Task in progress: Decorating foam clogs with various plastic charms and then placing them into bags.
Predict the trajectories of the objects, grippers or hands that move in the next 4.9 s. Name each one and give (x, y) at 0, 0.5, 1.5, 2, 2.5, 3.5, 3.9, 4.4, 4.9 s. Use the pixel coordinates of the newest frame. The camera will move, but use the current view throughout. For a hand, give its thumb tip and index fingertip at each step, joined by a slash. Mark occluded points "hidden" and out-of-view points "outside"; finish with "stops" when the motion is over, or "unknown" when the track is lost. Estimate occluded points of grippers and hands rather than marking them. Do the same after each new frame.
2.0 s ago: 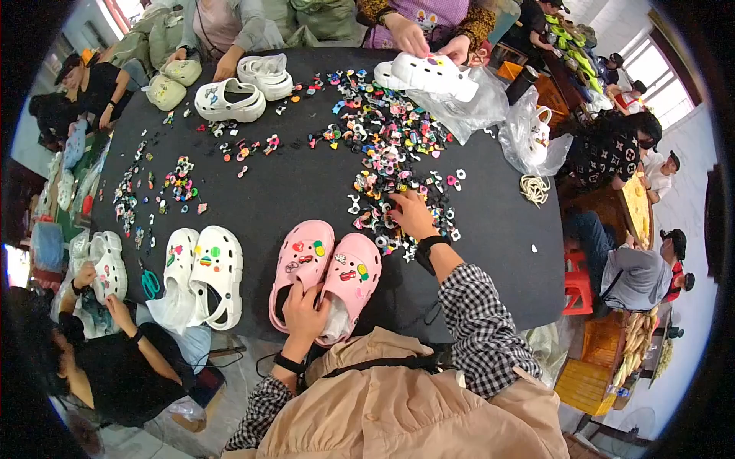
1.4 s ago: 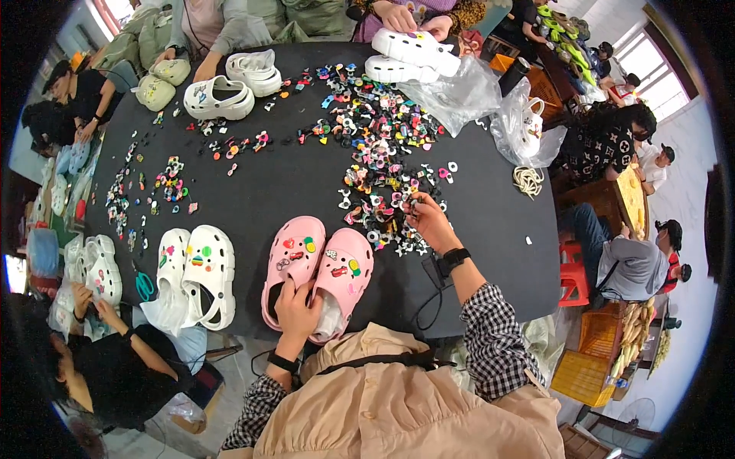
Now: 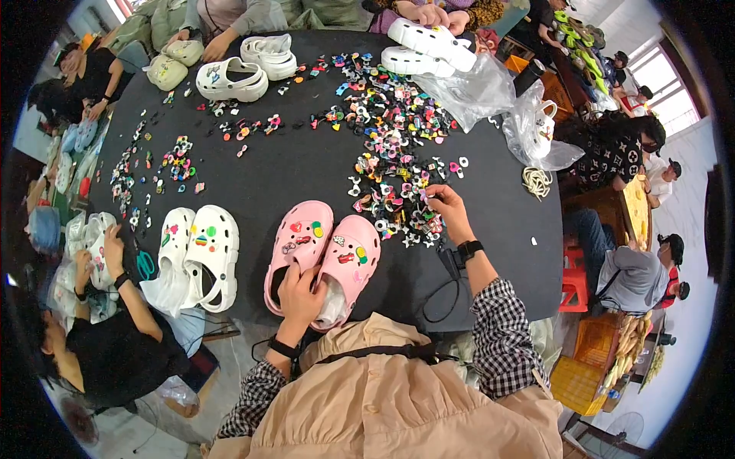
small dark charm: hidden hidden hidden hidden (386, 175) (411, 206) (402, 229) (390, 248) (384, 250)
small pink and white charm: hidden hidden hidden hidden hidden (374, 195) (361, 223) (284, 280) hidden
left hand: (321, 280)/(316, 268) (323, 279)/(317, 267) (317, 298)/(315, 278) (326, 242)/(331, 225) (361, 188)/(359, 182) (371, 195)/(375, 190) (354, 222)/(361, 216) (285, 262)/(293, 260) (294, 274)/(298, 259)
right hand: (429, 201)/(429, 195) (425, 191)/(426, 185) (412, 187)/(411, 189) (373, 167)/(368, 161) (387, 182)/(390, 171) (419, 214)/(414, 201) (410, 235)/(405, 219) (405, 242)/(393, 238) (394, 248)/(382, 247)

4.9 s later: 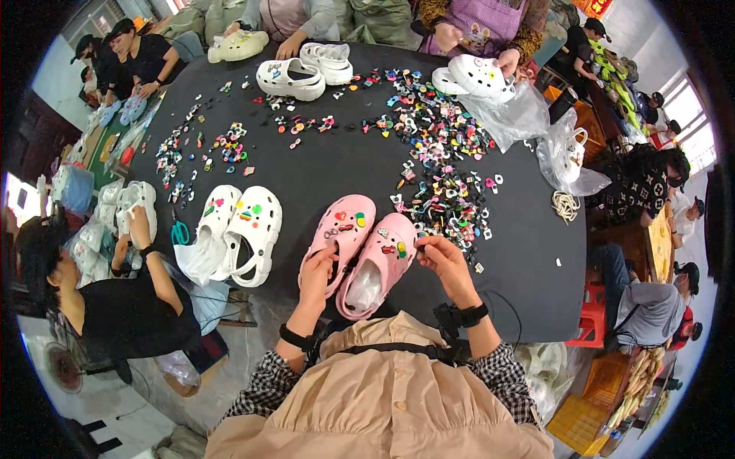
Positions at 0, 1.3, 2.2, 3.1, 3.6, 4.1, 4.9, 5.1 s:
small dark charm: (419, 247) (387, 237) hidden hidden hidden hidden hidden hidden
left hand: (329, 262)/(335, 249) (349, 235)/(346, 248) (349, 240)/(345, 253) (341, 242)/(335, 255) (341, 243)/(336, 257) (349, 244)/(342, 258) (324, 242)/(332, 235) (325, 236)/(348, 232)
right hand: (429, 245)/(418, 244) (386, 239)/(386, 230) (366, 234)/(367, 227) (357, 239)/(354, 198) (356, 242)/(350, 203) (363, 241)/(358, 203) (385, 274)/(384, 248) (389, 275)/(385, 251)

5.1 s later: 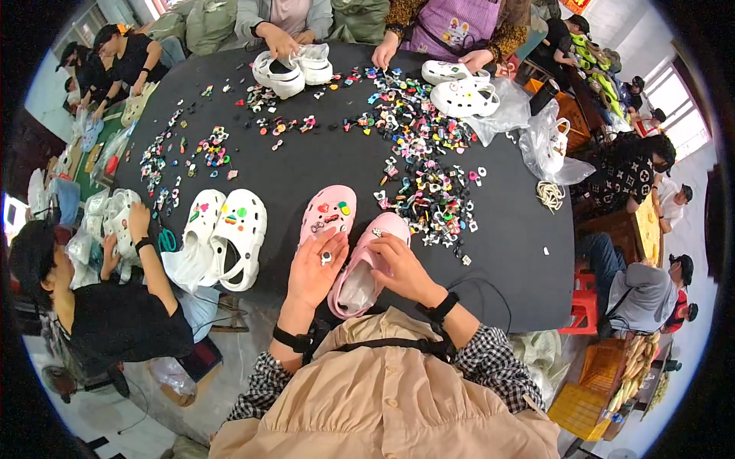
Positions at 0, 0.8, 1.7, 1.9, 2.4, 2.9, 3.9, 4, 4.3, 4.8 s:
small pink and white charm: (326, 257) (388, 238) hidden hidden hidden hidden hidden hidden hidden hidden
small round white charm: hidden hidden (441, 220) (443, 223) (423, 232) (376, 234) hidden hidden hidden hidden
left hand: (311, 237)/(334, 231) (378, 245)/(381, 228) (379, 274)/(386, 247) (379, 272)/(385, 247) (357, 274)/(356, 249) (358, 262)/(359, 250) (366, 269)/(367, 261) (366, 268)/(366, 261) (366, 266)/(366, 259) (366, 264)/(366, 250)
right hand: (376, 273)/(371, 248) (392, 245)/(391, 237) (442, 223)/(442, 213) (445, 228)/(449, 210) (427, 235)/(422, 229) (386, 239)/(382, 233) (377, 250)/(374, 247) (377, 250)/(375, 247) (378, 252)/(373, 247) (380, 258)/(376, 249)

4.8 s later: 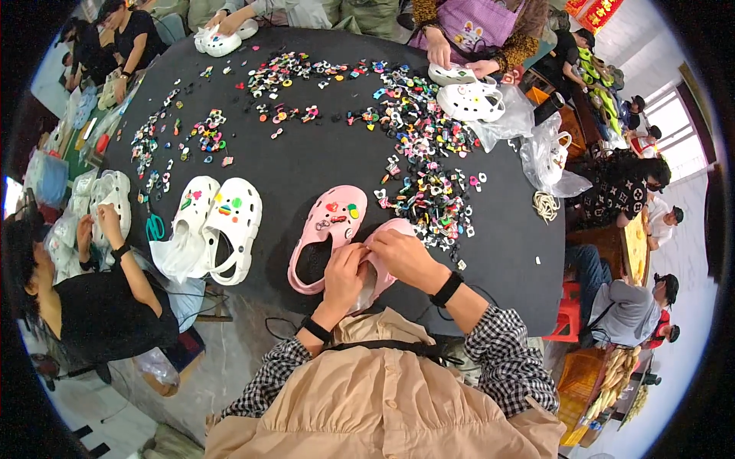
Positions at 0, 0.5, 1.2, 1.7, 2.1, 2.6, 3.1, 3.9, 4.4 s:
pink foam clog with paper stuffing: (376, 269) (381, 264) (381, 264) (382, 264) (382, 265) (382, 270) (383, 270) (387, 270) (391, 271)
left hand: (363, 263)/(365, 249) (362, 265)/(367, 251) (361, 263)/(366, 251) (361, 265)/(363, 253) (362, 264)/(363, 255) (366, 265)/(368, 252) (367, 265)/(371, 255) (367, 271)/(368, 260) (373, 276)/(379, 259)
right hand: (379, 258)/(375, 248) (372, 270)/(373, 253) (374, 266)/(375, 252) (376, 263)/(375, 257) (376, 262)/(373, 256) (382, 267)/(381, 251) (375, 250)/(383, 248) (380, 258)/(379, 252) (388, 265)/(377, 247)

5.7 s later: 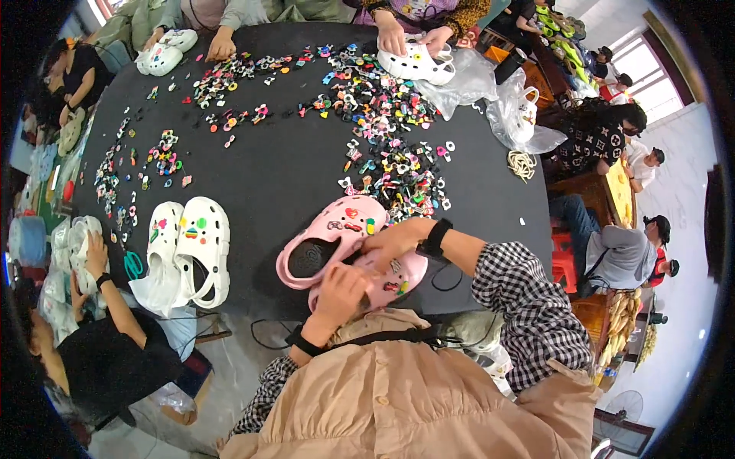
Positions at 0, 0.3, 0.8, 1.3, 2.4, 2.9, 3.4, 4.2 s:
pink foam clog: (332, 236) (332, 236) (331, 231) (309, 236) (208, 238) (196, 205) (217, 209) (212, 233)
pink foam clog with paper stuffing: (379, 279) (376, 269) (372, 264) (357, 260) (245, 241) (226, 222) (241, 230) (254, 239)
bagged pair of white clogs: hidden hidden hidden hidden hidden (515, 360) (494, 361) (498, 363)
left hand: (361, 286)/(362, 280) (349, 270)/(346, 257) (342, 264)/(329, 237) (324, 264)/(315, 251) (222, 251)/(205, 244) (215, 227)/(207, 216) (231, 227)/(224, 215) (411, 292)/(420, 289)
right hand: (381, 277)/(367, 252) (375, 252)/(371, 241) (405, 253)/(411, 238) (393, 251)/(399, 229) (472, 282)/(469, 272) (481, 360)/(480, 356) (483, 351)/(489, 356) (468, 328)/(488, 322)

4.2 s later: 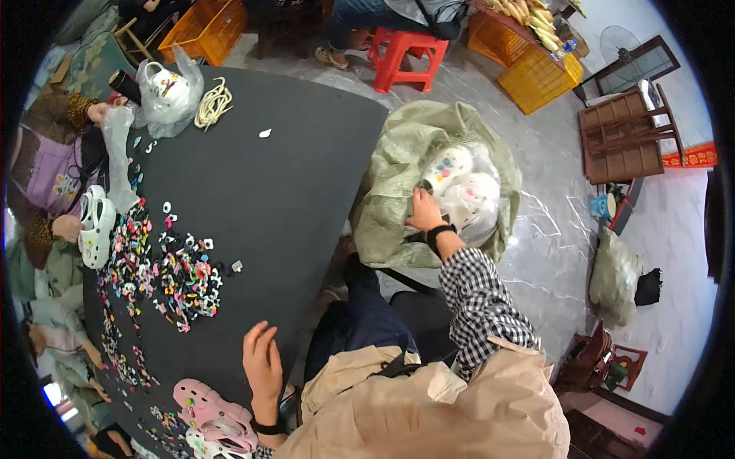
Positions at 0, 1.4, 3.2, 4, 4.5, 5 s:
bagged pair of white clogs: (469, 204) (365, 210) (295, 404) (345, 443) outside outside
green woven sack: hidden hidden (443, 409) (442, 367) outside outside
left hand: (269, 344)/(271, 332) (366, 308)/(342, 251) (481, 415)/(490, 414) (514, 345)/(515, 339) outside outside
right hand: (405, 218)/(413, 188) (481, 236)/(470, 165) (277, 412)/(239, 385) (331, 454)/(300, 442) outside outside

